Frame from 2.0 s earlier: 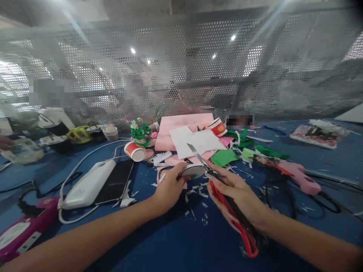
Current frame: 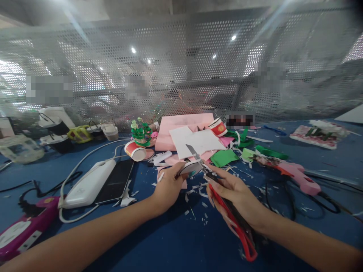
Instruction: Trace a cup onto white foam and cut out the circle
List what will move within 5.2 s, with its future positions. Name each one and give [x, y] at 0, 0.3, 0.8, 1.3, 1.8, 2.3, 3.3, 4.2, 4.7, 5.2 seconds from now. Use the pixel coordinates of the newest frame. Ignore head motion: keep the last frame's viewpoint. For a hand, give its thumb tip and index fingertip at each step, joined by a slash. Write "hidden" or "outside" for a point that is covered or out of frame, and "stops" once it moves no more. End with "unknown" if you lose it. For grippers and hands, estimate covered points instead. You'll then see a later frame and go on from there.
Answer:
left hand: [185, 174]/[191, 168] [186, 176]/[193, 174] [184, 173]/[189, 166] [186, 175]/[192, 169] [186, 175]/[193, 172] [185, 174]/[192, 168] [186, 176]/[190, 178] [186, 176]/[193, 174] [186, 177]/[193, 175] [185, 171]/[185, 169]

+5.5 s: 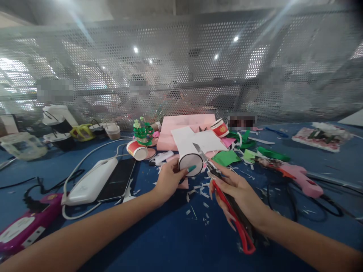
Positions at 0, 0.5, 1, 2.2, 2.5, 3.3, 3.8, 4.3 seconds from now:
left hand: [190, 169]/[189, 163] [190, 171]/[190, 161] [190, 177]/[193, 171] [191, 172]/[189, 159] [188, 172]/[190, 160] [186, 171]/[189, 164] [188, 173]/[190, 165] [189, 176]/[192, 173]
right hand: [214, 177]/[212, 156] [214, 179]/[209, 159] [213, 180]/[208, 159] [215, 178]/[211, 159] [213, 179]/[207, 160] stops

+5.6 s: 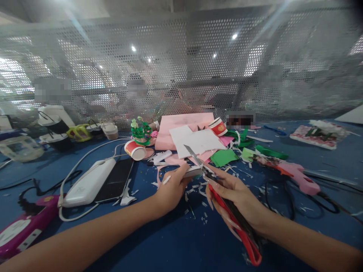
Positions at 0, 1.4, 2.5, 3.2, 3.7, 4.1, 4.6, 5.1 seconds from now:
left hand: [188, 177]/[191, 176] [186, 173]/[190, 168] [190, 173]/[189, 165] [188, 172]/[190, 165] [187, 170]/[190, 163] [188, 174]/[191, 169] [187, 173]/[191, 166] [189, 171]/[189, 162]

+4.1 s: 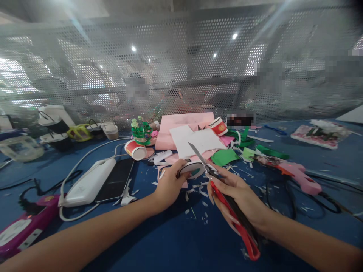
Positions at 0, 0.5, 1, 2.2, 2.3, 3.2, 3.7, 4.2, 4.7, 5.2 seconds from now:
left hand: [189, 174]/[192, 169] [188, 173]/[192, 166] [190, 170]/[189, 161] [192, 174]/[190, 160] [191, 175]/[191, 160] [188, 175]/[190, 160] [190, 178]/[192, 171] [188, 175]/[192, 162] [189, 179]/[192, 173] [187, 176]/[190, 169]

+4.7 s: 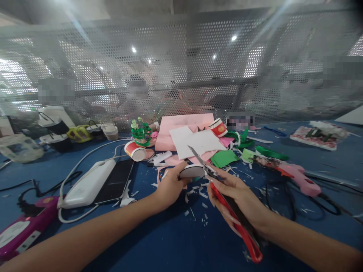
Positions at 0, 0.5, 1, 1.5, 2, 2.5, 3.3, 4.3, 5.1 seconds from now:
left hand: [189, 180]/[191, 175] [187, 177]/[190, 170] [188, 179]/[191, 177] [186, 176]/[187, 169] [188, 180]/[191, 179] [188, 179]/[189, 172] [190, 177]/[190, 160] [187, 177]/[191, 170] [187, 178]/[192, 173]

